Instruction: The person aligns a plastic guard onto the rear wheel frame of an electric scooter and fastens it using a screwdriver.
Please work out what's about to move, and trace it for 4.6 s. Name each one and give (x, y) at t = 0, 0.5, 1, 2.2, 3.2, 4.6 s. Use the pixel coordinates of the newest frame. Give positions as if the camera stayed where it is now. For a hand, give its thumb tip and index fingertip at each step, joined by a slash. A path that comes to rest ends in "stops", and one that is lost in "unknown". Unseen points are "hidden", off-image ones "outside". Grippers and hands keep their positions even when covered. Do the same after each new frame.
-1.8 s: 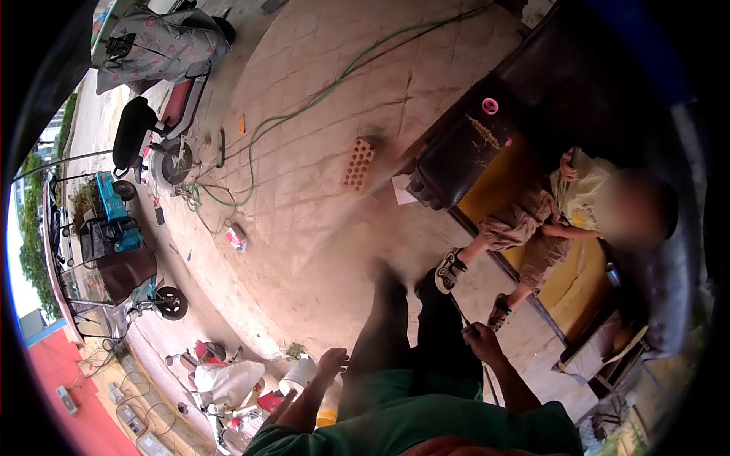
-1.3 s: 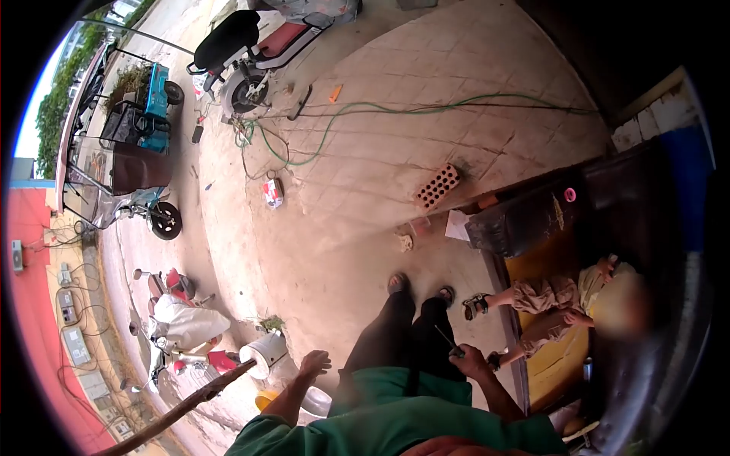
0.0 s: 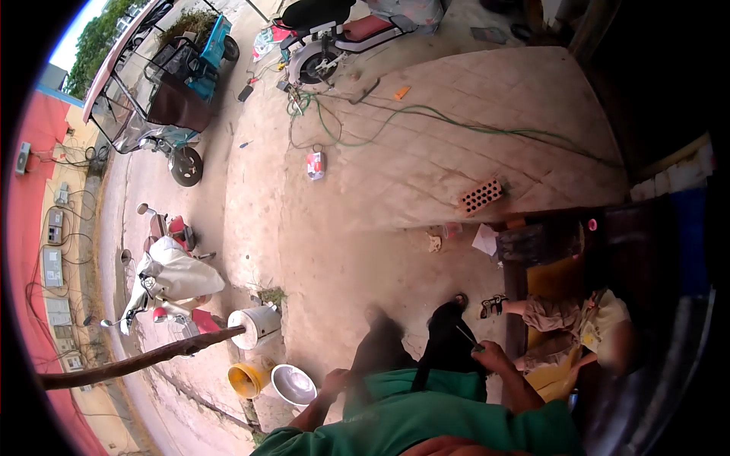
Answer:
green-handled screwdriver: (476, 345) (407, 344) (435, 345) (430, 365) (426, 389) (425, 383)
left hand: (347, 372)/(350, 374) (299, 386)/(304, 386) (314, 391)/(315, 386) (288, 390)/(292, 386) (280, 371)/(284, 371) (279, 370)/(283, 370)
right hand: (473, 354)/(477, 351) (405, 352)/(411, 351) (433, 354)/(439, 352) (423, 367)/(424, 369) (418, 387)/(419, 389) (418, 384)/(419, 386)

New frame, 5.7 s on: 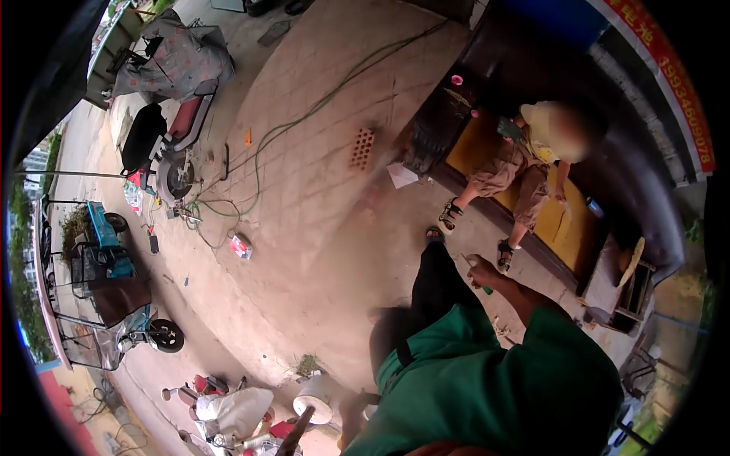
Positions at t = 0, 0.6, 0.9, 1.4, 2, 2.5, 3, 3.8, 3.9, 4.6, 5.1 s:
green-handled screwdriver: (477, 274) (503, 219) (506, 211) (506, 213) (511, 216) (510, 221) (511, 222) (508, 220) (504, 219) (430, 244) (294, 326)
left hand: (353, 386)/(354, 385) (397, 339)/(396, 339) (401, 333)/(397, 330) (404, 330)/(400, 330) (409, 334)/(411, 334) (411, 337)/(414, 337) (414, 342)/(416, 343) (412, 345)/(417, 345) (411, 344)/(418, 345) (372, 371)/(379, 369) (300, 393)/(303, 390)
right hand: (471, 270)/(467, 261) (499, 216)/(490, 211) (503, 209)/(493, 206) (503, 208)/(493, 206) (504, 212)/(494, 211) (507, 218)/(496, 216) (503, 219)/(492, 216) (500, 218)/(488, 215) (496, 217)/(485, 214) (436, 258)/(429, 256) (300, 343)/(300, 338)

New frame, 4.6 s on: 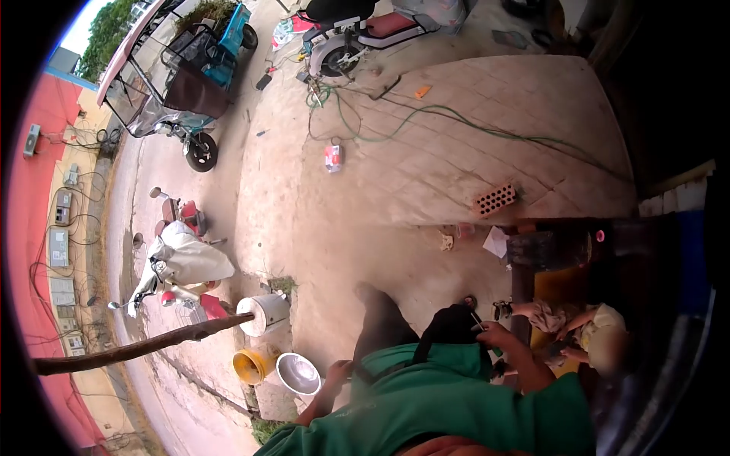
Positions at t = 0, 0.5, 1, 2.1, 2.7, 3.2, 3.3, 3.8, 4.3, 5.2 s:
green-handled screwdriver: (482, 327) (352, 292) (301, 175) (284, 65) (361, 94) (356, 101) stops
long dark plastic guard: (386, 87) (386, 87) (386, 87) (386, 87) (386, 87) (385, 88) (388, 91) (358, 89) (349, 88) (353, 85)
left hand: (350, 360)/(354, 362) (276, 318)/(279, 316) (261, 232)/(262, 232) (220, 93)/(222, 97) (317, 91)/(319, 92) (328, 89)/(330, 90) (329, 90)/(332, 90) (341, 81)/(346, 74) (337, 83)/(344, 72) (338, 76)/(344, 72)
right hand: (476, 340)/(472, 332) (345, 310)/(343, 301) (293, 180)/(294, 186) (279, 61)/(282, 67) (359, 94)/(361, 94) (371, 92)/(376, 90) (378, 93)/(383, 91) (360, 85)/(362, 83) (353, 81)/(354, 78) (359, 80)/(364, 78)

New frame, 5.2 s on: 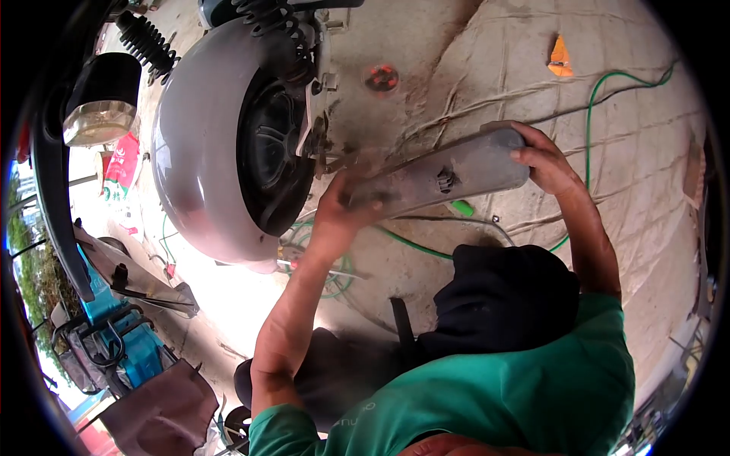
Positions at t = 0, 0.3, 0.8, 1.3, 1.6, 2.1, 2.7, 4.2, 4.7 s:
long dark plastic guard: (439, 177) (471, 177) (452, 198) (457, 168) (432, 129) (347, 123) (308, 118) (319, 113) (315, 110)
left hand: (381, 206)/(368, 169) (378, 195)/(379, 192) (368, 191)/(369, 179) (375, 184)/(362, 159) (386, 190)/(381, 169) (368, 194)/(368, 179) (362, 223)/(358, 209) (349, 237)/(347, 227) (355, 238)/(352, 226)
right hand: (517, 157)/(486, 129) (518, 138)/(486, 139) (488, 161)/(458, 188) (515, 186)/(460, 186) (487, 191)/(438, 159) (413, 162)/(389, 126) (349, 138)/(341, 118) (333, 88)/(338, 99) (323, 81)/(328, 95)

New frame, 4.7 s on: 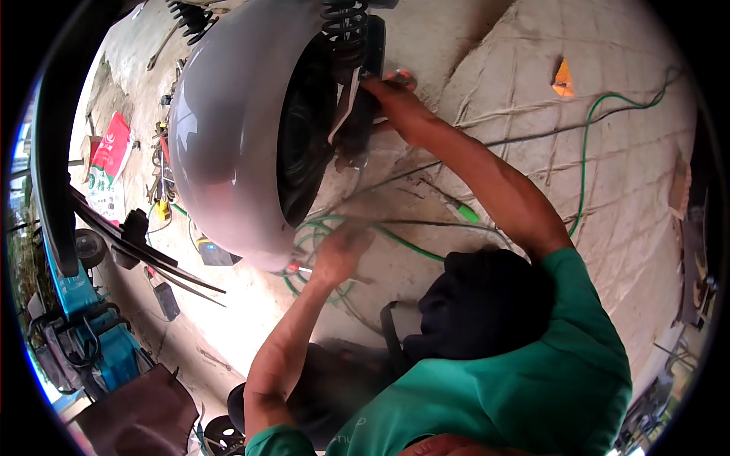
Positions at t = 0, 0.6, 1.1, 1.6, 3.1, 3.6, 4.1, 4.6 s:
long dark plastic guard: (365, 93) (369, 80) (369, 86) hidden (368, 83) (373, 77) (396, 65) (373, 57)
left hand: (368, 238)/(364, 226) (374, 236)/(370, 221) (344, 330)/(345, 298) (310, 329)/(313, 298) (328, 325)/(335, 295) (370, 274)/(377, 246) (397, 146)/(393, 127) (375, 121)/(330, 94)
right hand: (362, 71)/(356, 89) (363, 66)/(361, 90) (371, 61)/(357, 75) (378, 61)/(362, 71) (364, 60)/(360, 76) (383, 62)/(369, 73) (393, 68)/(379, 67) (398, 68)/(377, 64)

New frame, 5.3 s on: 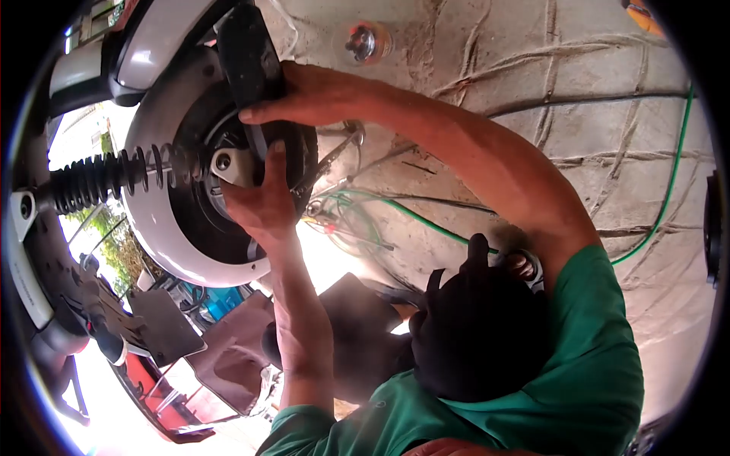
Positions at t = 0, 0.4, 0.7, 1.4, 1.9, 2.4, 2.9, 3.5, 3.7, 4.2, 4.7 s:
green-handled screwdriver: (471, 185) (471, 185) (460, 174) (384, 15) (355, 8) (352, 12) (352, 12) outside outside outside (314, 10)
long dark plastic guard: (259, 93) (265, 113) (263, 108) (262, 96) stops
right hand: (243, 127)/(259, 105) (253, 132)/(288, 88) (455, 198)/(457, 171) (401, 28)/(386, 6) (370, 15)/(358, 1) (369, 20)/(357, 1) (370, 19)/(354, 2) outside outside outside (340, 5)/outside

